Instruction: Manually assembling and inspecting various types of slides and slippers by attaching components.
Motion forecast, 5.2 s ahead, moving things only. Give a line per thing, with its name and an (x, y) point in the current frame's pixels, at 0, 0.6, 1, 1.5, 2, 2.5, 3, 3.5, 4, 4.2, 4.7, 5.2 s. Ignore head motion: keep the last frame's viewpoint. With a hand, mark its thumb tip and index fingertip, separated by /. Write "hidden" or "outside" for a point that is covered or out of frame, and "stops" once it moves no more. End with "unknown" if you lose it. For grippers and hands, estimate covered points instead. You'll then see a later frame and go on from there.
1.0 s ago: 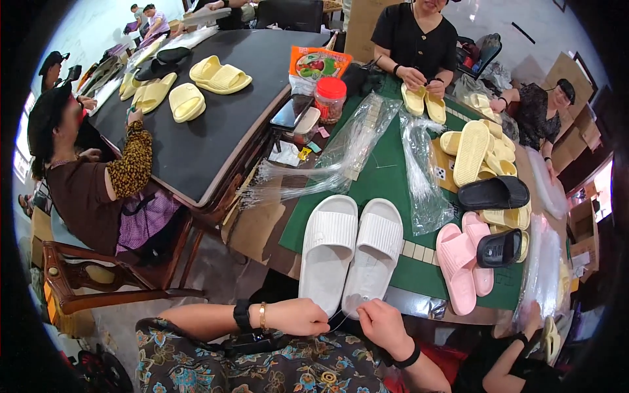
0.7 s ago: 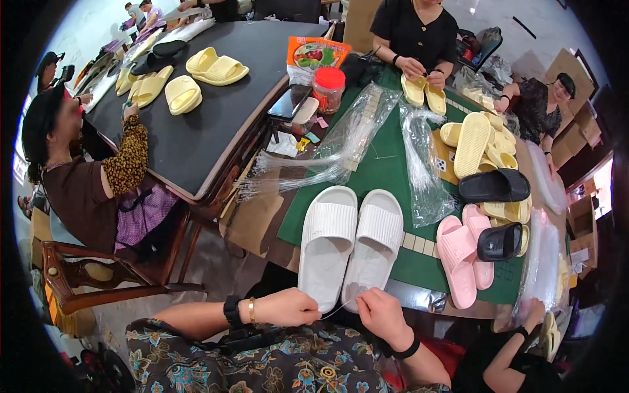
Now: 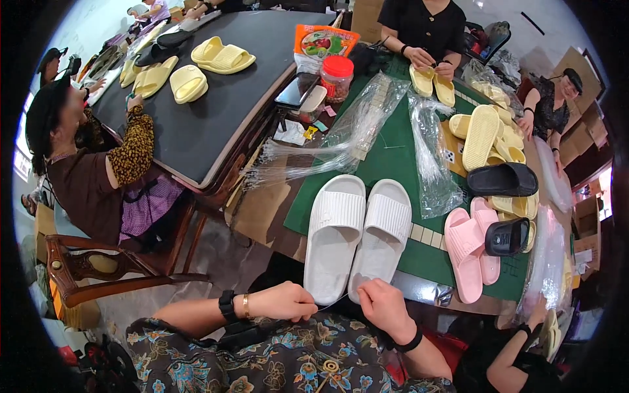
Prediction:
white ribbed slide: (334, 237) (334, 237) (334, 237) (334, 237) (334, 237) (327, 244) (326, 245) (325, 244) (328, 244) (324, 245) (325, 240) (329, 247)
white ribbed slide: (381, 239) (381, 239) (381, 239) (381, 239) (381, 239) (372, 243) (370, 247) (370, 246) (373, 248) (370, 247) (369, 247) (373, 252)
thin clear plastic tie: (336, 302) (341, 302) (354, 255) (362, 213) (365, 194) (372, 192) (370, 195) (372, 195) (375, 198) (371, 196) (361, 198) (373, 197)
left hand: (316, 309)/(303, 318) (324, 310)/(312, 318) (335, 265)/(328, 276) (319, 203)/(311, 212) (326, 184)/(316, 184) (360, 187)/(359, 186) (365, 195)/(363, 194) (365, 196)/(365, 194) (368, 198)/(368, 197) (366, 198)/(365, 195) (358, 197)/(359, 196) (368, 202)/(368, 201)
right hand: (361, 291)/(363, 290) (365, 287)/(368, 288) (372, 263)/(373, 259) (417, 235)/(416, 232) (408, 198)/(410, 205) (390, 189)/(388, 187) (376, 196)/(375, 194) (375, 196)/(378, 197) (379, 197)/(380, 200) (376, 197)/(377, 199) (368, 197)/(369, 197) (376, 203)/(378, 203)

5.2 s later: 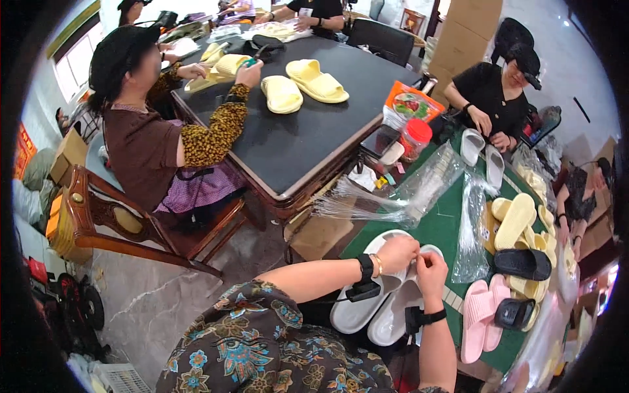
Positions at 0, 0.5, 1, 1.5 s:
white ribbed slide: (370, 285) (370, 277) (370, 277) (537, 274)
white ribbed slide: (403, 300) (406, 293) (406, 295) (545, 290)
nested pair of yellow slides: (281, 94) (281, 94) (278, 96) (361, 115)
left hand: (413, 256)/(413, 255) (311, 120)/(306, 125) (271, 109)/(276, 109) (299, 152)/(307, 145)
right hand: (420, 258)/(421, 259) (434, 294)/(446, 286) (425, 299)/(434, 293) (543, 303)/(560, 300)

